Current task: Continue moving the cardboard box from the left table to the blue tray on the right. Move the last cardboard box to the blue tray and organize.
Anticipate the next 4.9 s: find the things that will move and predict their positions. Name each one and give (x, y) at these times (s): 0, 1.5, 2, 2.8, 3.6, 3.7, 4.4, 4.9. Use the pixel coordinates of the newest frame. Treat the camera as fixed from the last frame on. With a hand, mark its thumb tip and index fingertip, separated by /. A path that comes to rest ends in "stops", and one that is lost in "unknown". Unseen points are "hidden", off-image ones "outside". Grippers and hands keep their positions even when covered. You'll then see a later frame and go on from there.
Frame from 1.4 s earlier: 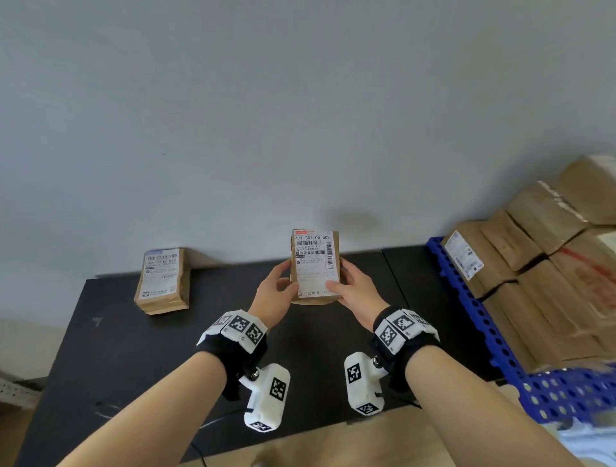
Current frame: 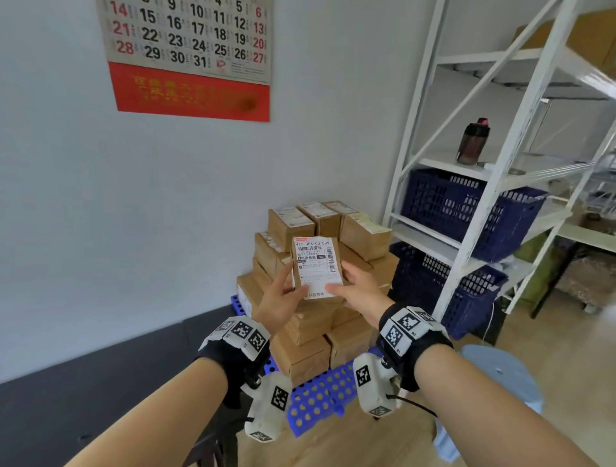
cardboard box with red-marked white label: (317, 270) (329, 248) (335, 246) (342, 241) stops
left hand: (308, 287)/(296, 260) (338, 243)/(324, 239) (346, 241)/(329, 235) (274, 253)/(262, 248) outside outside outside outside
right hand: (326, 287)/(329, 260) (351, 238)/(345, 226) (354, 239)/(348, 229) (297, 241)/(291, 232) (34, 389)/(48, 378) (8, 398)/(22, 387) outside outside

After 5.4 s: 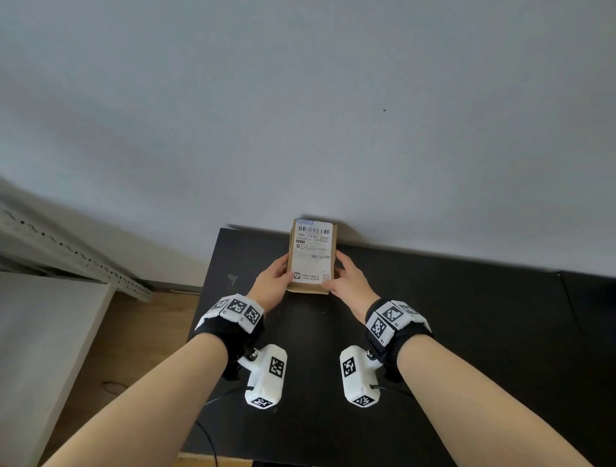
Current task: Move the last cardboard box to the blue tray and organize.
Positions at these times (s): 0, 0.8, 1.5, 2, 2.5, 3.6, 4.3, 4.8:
cardboard box with blue-marked white label: (312, 255) (557, 385) outside outside outside outside outside outside
left hand: (294, 269)/(291, 252) (551, 439)/(538, 381) outside outside outside outside outside outside
right hand: (322, 288)/(330, 253) outside/(605, 399) outside outside outside outside outside outside

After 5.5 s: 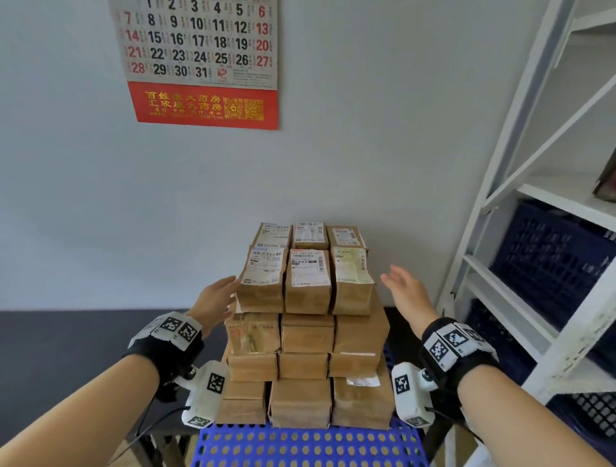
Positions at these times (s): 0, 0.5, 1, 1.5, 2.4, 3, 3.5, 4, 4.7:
left hand: (241, 279)/(239, 279) (239, 282)/(250, 284) (234, 270)/(243, 274) (230, 235)/(236, 245) (266, 236)/(268, 242) (233, 251)/(238, 253) (226, 305)/(238, 305) (233, 315)/(246, 315) (222, 323)/(232, 322)
right hand: (382, 274)/(390, 264) (365, 275)/(362, 275) (371, 268)/(362, 275) (376, 241)/(377, 245) (354, 239)/(346, 238) (375, 253)/(375, 248) (388, 314)/(392, 306) (378, 317)/(378, 314) (392, 322)/(387, 324)

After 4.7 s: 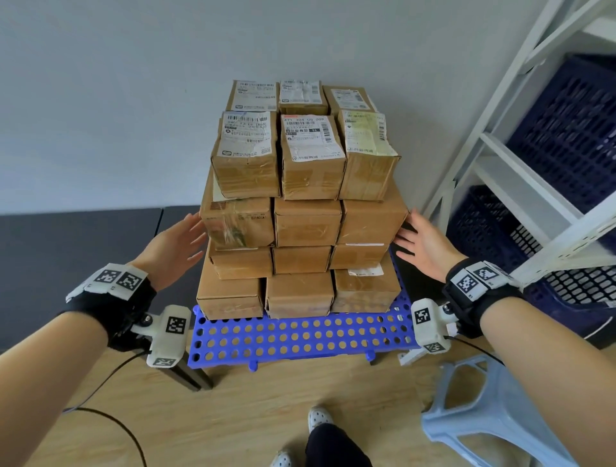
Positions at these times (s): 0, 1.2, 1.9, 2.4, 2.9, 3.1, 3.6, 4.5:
left hand: (197, 217)/(210, 215) (202, 263)/(202, 255) (214, 286)/(211, 276) (221, 288)/(217, 276) (221, 288)/(216, 275) (222, 288)/(218, 273) (214, 278)/(206, 269) (203, 248)/(216, 245)
right hand: (410, 207)/(399, 211) (385, 241)/(384, 238) (382, 281)/(388, 265) (381, 279)/(386, 259) (382, 277)/(386, 258) (381, 276)/(385, 257) (392, 264)/(391, 251) (397, 239)/(387, 238)

